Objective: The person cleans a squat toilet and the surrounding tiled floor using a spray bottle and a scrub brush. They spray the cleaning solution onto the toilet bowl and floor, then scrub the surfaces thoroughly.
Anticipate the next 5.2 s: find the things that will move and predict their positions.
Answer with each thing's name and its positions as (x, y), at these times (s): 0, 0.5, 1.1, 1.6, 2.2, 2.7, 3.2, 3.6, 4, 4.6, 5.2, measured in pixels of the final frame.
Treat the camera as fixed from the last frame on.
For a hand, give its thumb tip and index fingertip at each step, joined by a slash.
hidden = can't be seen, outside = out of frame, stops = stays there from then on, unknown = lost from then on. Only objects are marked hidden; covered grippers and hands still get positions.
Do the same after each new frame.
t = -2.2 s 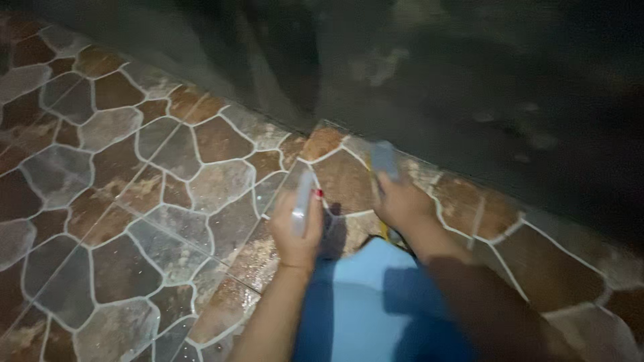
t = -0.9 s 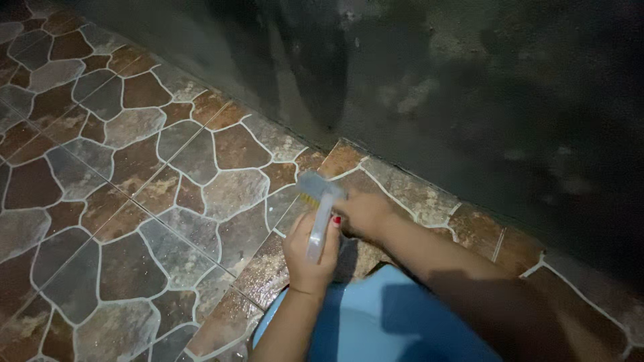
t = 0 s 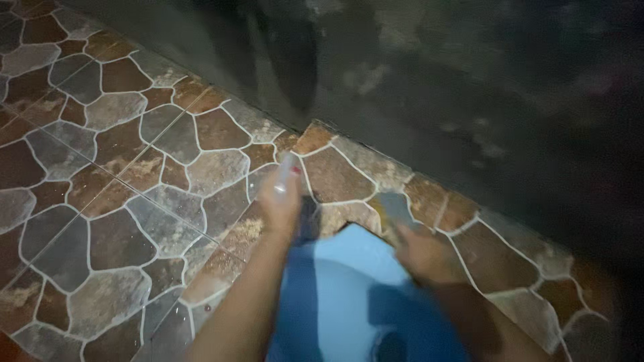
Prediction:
clear spray bottle with blue label: (289, 189) (212, 264) (239, 317) (265, 315) outside outside outside outside outside outside outside
gray scrub brush with yellow bristles: (401, 221) (488, 304) (351, 286) outside (313, 272) outside (170, 288) outside outside outside outside
left hand: (291, 173)/(288, 163) (204, 219)/(211, 208) (239, 282)/(247, 275) (263, 281)/(269, 276) (146, 327)/(156, 299) (86, 346)/(101, 333) outside outside (111, 361)/outside outside/(218, 350) outside
right hand: (401, 254)/(398, 225) (450, 301)/(464, 289) (351, 293)/(344, 268) outside/(504, 343) (317, 273)/(319, 250) outside (208, 291)/(206, 269) outside outside/(225, 347) outside outside

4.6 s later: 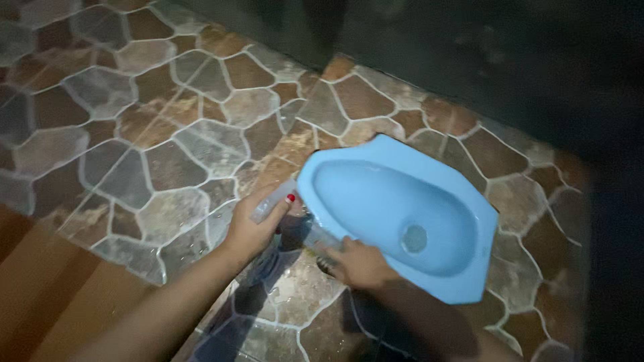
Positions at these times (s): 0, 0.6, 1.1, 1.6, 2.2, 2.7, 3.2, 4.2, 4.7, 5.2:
clear spray bottle with blue label: (266, 241) (319, 240) (378, 223) (511, 146) (561, 113) (532, 90) (584, 163) (601, 227) (528, 193) (547, 216)
gray scrub brush with yellow bristles: (327, 246) (318, 299) (318, 299) (318, 299) hidden hidden hidden hidden (609, 322) outside
green mesh scouring cloth: hidden outside outside (554, 257) (547, 275) (555, 352) outside hidden hidden outside
left hand: (287, 202)/(288, 195) (352, 197)/(348, 206) (435, 176)/(419, 183) (632, 84)/(586, 92) outside/(623, 86) outside/(629, 65) outside outside (619, 206)/(601, 193) (628, 236)/(589, 214)
right hand: (334, 273)/(322, 244) outside outside/(449, 340) (565, 244)/(528, 209) (562, 264)/(542, 236) (578, 334)/(592, 311) outside/(627, 361) (525, 289)/(551, 270) (587, 318)/(631, 332) outside

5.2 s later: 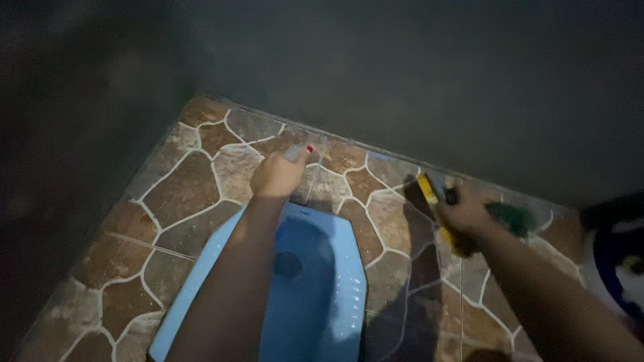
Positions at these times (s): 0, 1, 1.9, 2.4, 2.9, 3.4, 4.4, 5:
clear spray bottle with blue label: (287, 196) (290, 217) (273, 209) (273, 201) (292, 192) (302, 198) (333, 211) (382, 219)
gray scrub brush with yellow bristles: (441, 204) (420, 168) (340, 114) (363, 162) (357, 106) (409, 146) (435, 191) (577, 259)
left hand: (307, 151)/(283, 164) (314, 151)/(298, 169) (283, 153)/(277, 168) (282, 147)/(276, 158) (305, 134)/(296, 145) (322, 137)/(309, 148) (368, 152)/(351, 154) (421, 152)/(403, 150)
right hand: (438, 205)/(453, 190) (405, 183)/(407, 167) (325, 147)/(313, 135) (357, 176)/(359, 176) (345, 136)/(329, 127) (402, 170)/(396, 158) (444, 229)/(446, 224) (552, 253)/(563, 245)

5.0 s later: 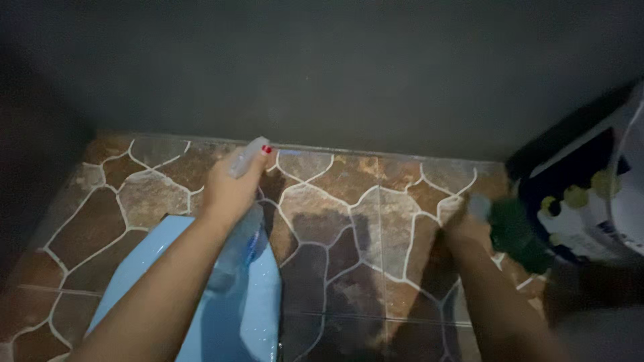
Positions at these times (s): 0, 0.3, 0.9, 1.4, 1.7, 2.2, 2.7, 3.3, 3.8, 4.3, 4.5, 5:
clear spray bottle with blue label: (243, 229) (257, 214) (331, 197) (349, 192) (291, 190) (265, 205) (307, 200) (383, 176) (398, 168) (370, 184) (376, 189) (394, 202)
gray scrub brush with yellow bristles: (475, 216) (345, 183) (450, 185) (441, 185) (321, 201) (446, 235) (356, 202) (495, 183) (401, 199) (476, 222) (411, 229) (386, 261)
left hand: (263, 152)/(256, 151) (272, 157)/(268, 147) (369, 149)/(360, 155) (382, 139)/(373, 149) (328, 124)/(314, 130) (309, 125)/(296, 126) (339, 140)/(326, 150) (414, 136)/(405, 138) (431, 127)/(421, 142) (405, 148)/(394, 151) (413, 154)/(403, 152) (442, 182)/(430, 173)
right hand: (452, 216)/(464, 204) (343, 182)/(355, 195) (437, 188)/(449, 177) (427, 188)/(445, 180) (323, 206)/(329, 197) (425, 247)/(441, 243) (366, 219)/(365, 207) (476, 182)/(499, 173) (406, 217)/(407, 194) (458, 234)/(477, 220) (401, 252)/(406, 242) (376, 288)/(385, 263)

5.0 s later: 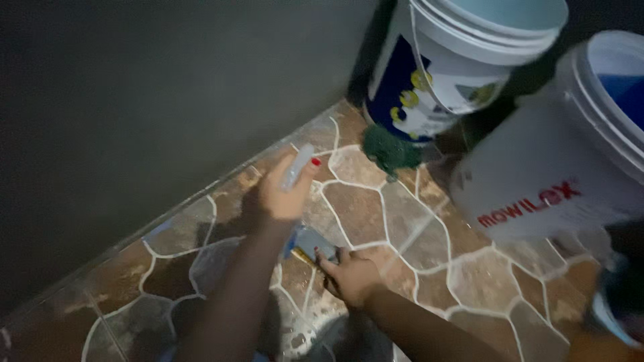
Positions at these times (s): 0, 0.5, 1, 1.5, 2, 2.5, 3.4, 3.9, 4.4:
clear spray bottle with blue label: (292, 213) (333, 280) outside outside outside outside outside outside outside
gray scrub brush with yellow bristles: (320, 253) (417, 193) (432, 199) (424, 240) (419, 300) outside (176, 323) (354, 204) (298, 274)
left hand: (316, 169)/(299, 164) (340, 221)/(324, 211) (384, 264)/(363, 287) outside outside outside outside outside outside
right hand: (330, 283)/(320, 255) (413, 217)/(408, 195) (434, 221)/(430, 200) (424, 260)/(421, 236) (416, 327)/(415, 295) outside (195, 327)/(188, 317) (361, 220)/(362, 213) (312, 289)/(312, 280)

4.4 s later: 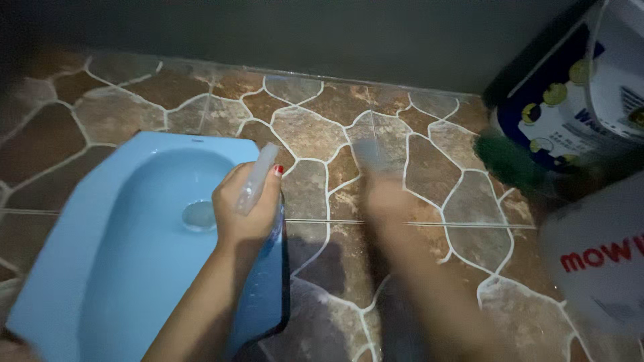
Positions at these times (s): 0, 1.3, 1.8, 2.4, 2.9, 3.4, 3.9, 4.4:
clear spray bottle with blue label: (265, 209) (180, 337) (225, 343) (242, 312) (174, 313) (119, 310) (73, 313) (97, 289)
gray scrub brush with yellow bristles: (371, 169) (311, 261) (516, 258) (538, 249) (326, 193) (256, 295) (257, 208) (242, 205)
left hand: (275, 171)/(270, 169) (180, 255)/(186, 259) (236, 261)/(236, 245) (234, 244)/(231, 233) (159, 237)/(169, 230) (116, 226)/(130, 228) (65, 237)/(87, 234) (88, 216)/(109, 214)
right hand: (374, 186)/(377, 184) (311, 295)/(312, 263) (501, 273)/(518, 251) (518, 273)/(534, 238) (329, 232)/(321, 205) (294, 329)/(256, 311) (270, 249)/(250, 220) (256, 247)/(237, 218)

